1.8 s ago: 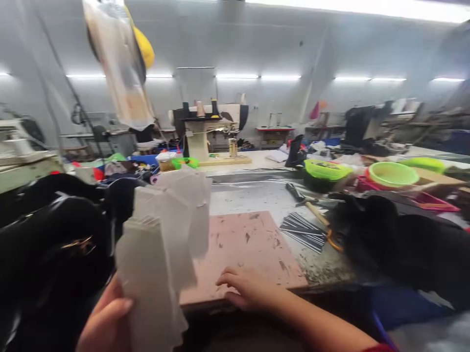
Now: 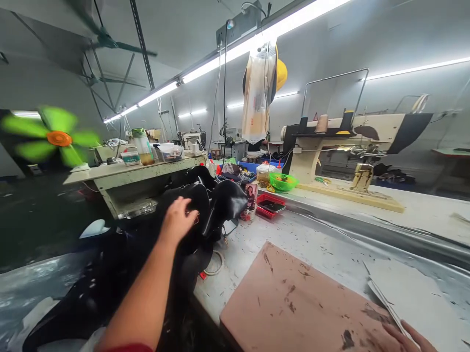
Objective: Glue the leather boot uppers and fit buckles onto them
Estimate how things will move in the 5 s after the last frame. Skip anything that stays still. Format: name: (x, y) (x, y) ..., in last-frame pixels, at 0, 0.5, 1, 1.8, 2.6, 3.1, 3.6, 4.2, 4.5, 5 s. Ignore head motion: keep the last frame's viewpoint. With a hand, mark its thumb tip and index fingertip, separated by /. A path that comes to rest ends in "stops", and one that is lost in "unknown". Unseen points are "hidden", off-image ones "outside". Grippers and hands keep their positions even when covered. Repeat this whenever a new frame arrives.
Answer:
black leather boot upper with buckle strap: (192, 203) (198, 200) (339, 240) (336, 318) (351, 323) outside (311, 317) outside outside outside
left hand: (196, 213)/(193, 200) (179, 187)/(175, 190) (270, 237)/(265, 231) (297, 287)/(302, 284) (319, 327)/(336, 312) outside/(370, 336) (278, 328)/(276, 323) outside outside (316, 346)/outside

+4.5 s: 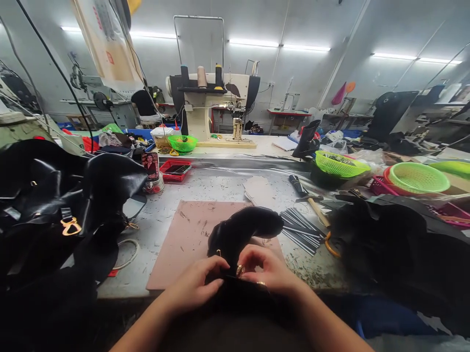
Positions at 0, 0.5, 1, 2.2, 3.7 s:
left hand: (220, 281)/(228, 276) (213, 258)/(211, 269) (224, 266)/(223, 274) (230, 266)/(233, 253) (226, 267)/(226, 266)
right hand: (240, 277)/(242, 270) (244, 264)/(240, 255) (239, 271)/(235, 259) (264, 253)/(266, 269) (235, 246)/(220, 239)

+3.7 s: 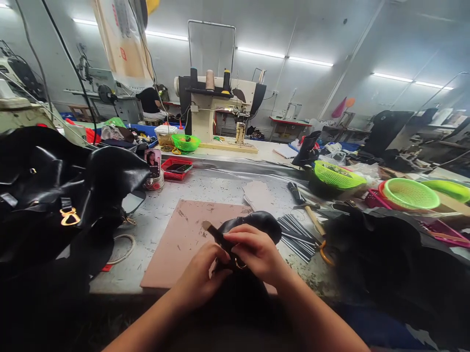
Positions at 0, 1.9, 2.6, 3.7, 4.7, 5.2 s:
black leather boot upper with buckle strap: (246, 249) (239, 252) (237, 252) (234, 251) stops
left hand: (225, 267)/(225, 266) (219, 301)/(225, 301) (211, 287)/(209, 295) (203, 277)/(196, 288) (207, 282)/(200, 293) (204, 280)/(199, 291)
right hand: (236, 247)/(222, 239) (229, 295)/(234, 293) (221, 288)/(223, 279) (212, 282)/(212, 278) (216, 274)/(209, 273) (212, 279)/(204, 271)

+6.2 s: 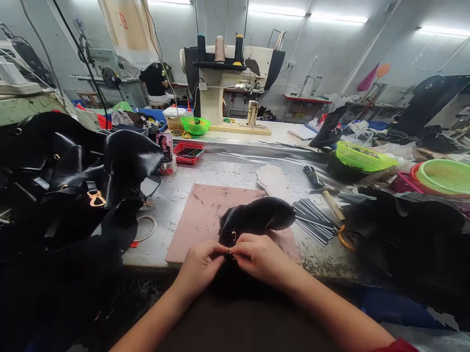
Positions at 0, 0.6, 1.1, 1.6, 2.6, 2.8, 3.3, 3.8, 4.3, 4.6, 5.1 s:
left hand: (222, 256)/(229, 254) (229, 256)/(236, 251) (232, 244)/(234, 250) (230, 247)/(232, 249) (231, 249)/(235, 243) (228, 247)/(232, 245) (234, 251)/(237, 249) (234, 250)/(235, 251) (228, 253)/(228, 249) (231, 253)/(233, 250) (232, 255)/(239, 252)
right hand: (237, 254)/(229, 259) (238, 243)/(240, 244) (235, 240)/(240, 241) (231, 248)/(235, 246) (240, 239)/(241, 243) (244, 237)/(244, 243) (241, 248)/(239, 248) (244, 250)/(240, 244) (244, 254)/(234, 246) (244, 257)/(233, 247) (243, 253)/(248, 250)

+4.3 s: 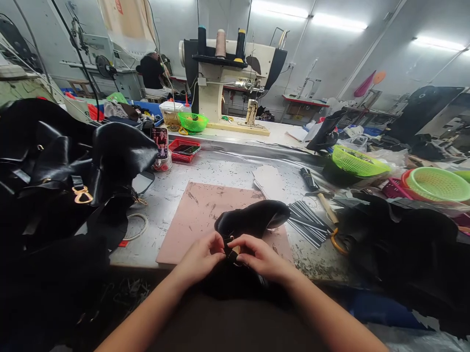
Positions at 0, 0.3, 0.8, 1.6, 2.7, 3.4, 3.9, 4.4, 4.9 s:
left hand: (222, 257)/(222, 252) (225, 257)/(227, 254) (225, 258)/(233, 256) (224, 258)/(226, 262) (229, 257)/(238, 256) (232, 258)/(237, 253) (234, 257)/(242, 256) (243, 255)/(242, 263) (242, 254)/(237, 269)
right hand: (238, 258)/(228, 249) (238, 260)/(227, 250) (237, 256)/(242, 254) (237, 257)/(233, 256) (239, 251)/(242, 241) (241, 243)/(245, 247) (243, 247)/(249, 238) (246, 244)/(250, 238) (244, 238)/(248, 242)

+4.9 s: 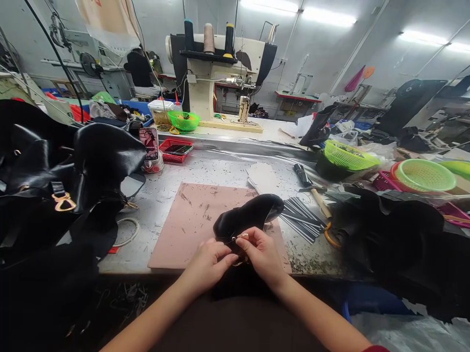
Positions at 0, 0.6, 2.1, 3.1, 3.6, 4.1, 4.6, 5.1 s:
black leather boot upper with buckle strap: (242, 227) (240, 241) (241, 235) (222, 229) (203, 213) (207, 202) (203, 207) (202, 207)
left hand: (235, 255)/(231, 271) (225, 260)/(229, 256) (226, 265)/(227, 257) (197, 249)/(192, 233) (224, 247)/(227, 228) (227, 220)/(227, 205) (230, 229)/(228, 214) (229, 228)/(227, 213)
right hand: (236, 239)/(241, 243) (240, 218)/(233, 207) (236, 252)/(243, 258) (219, 200)/(215, 199) (224, 239)/(219, 247) (236, 214)/(223, 195) (256, 181)/(257, 179) (252, 179)/(255, 177)

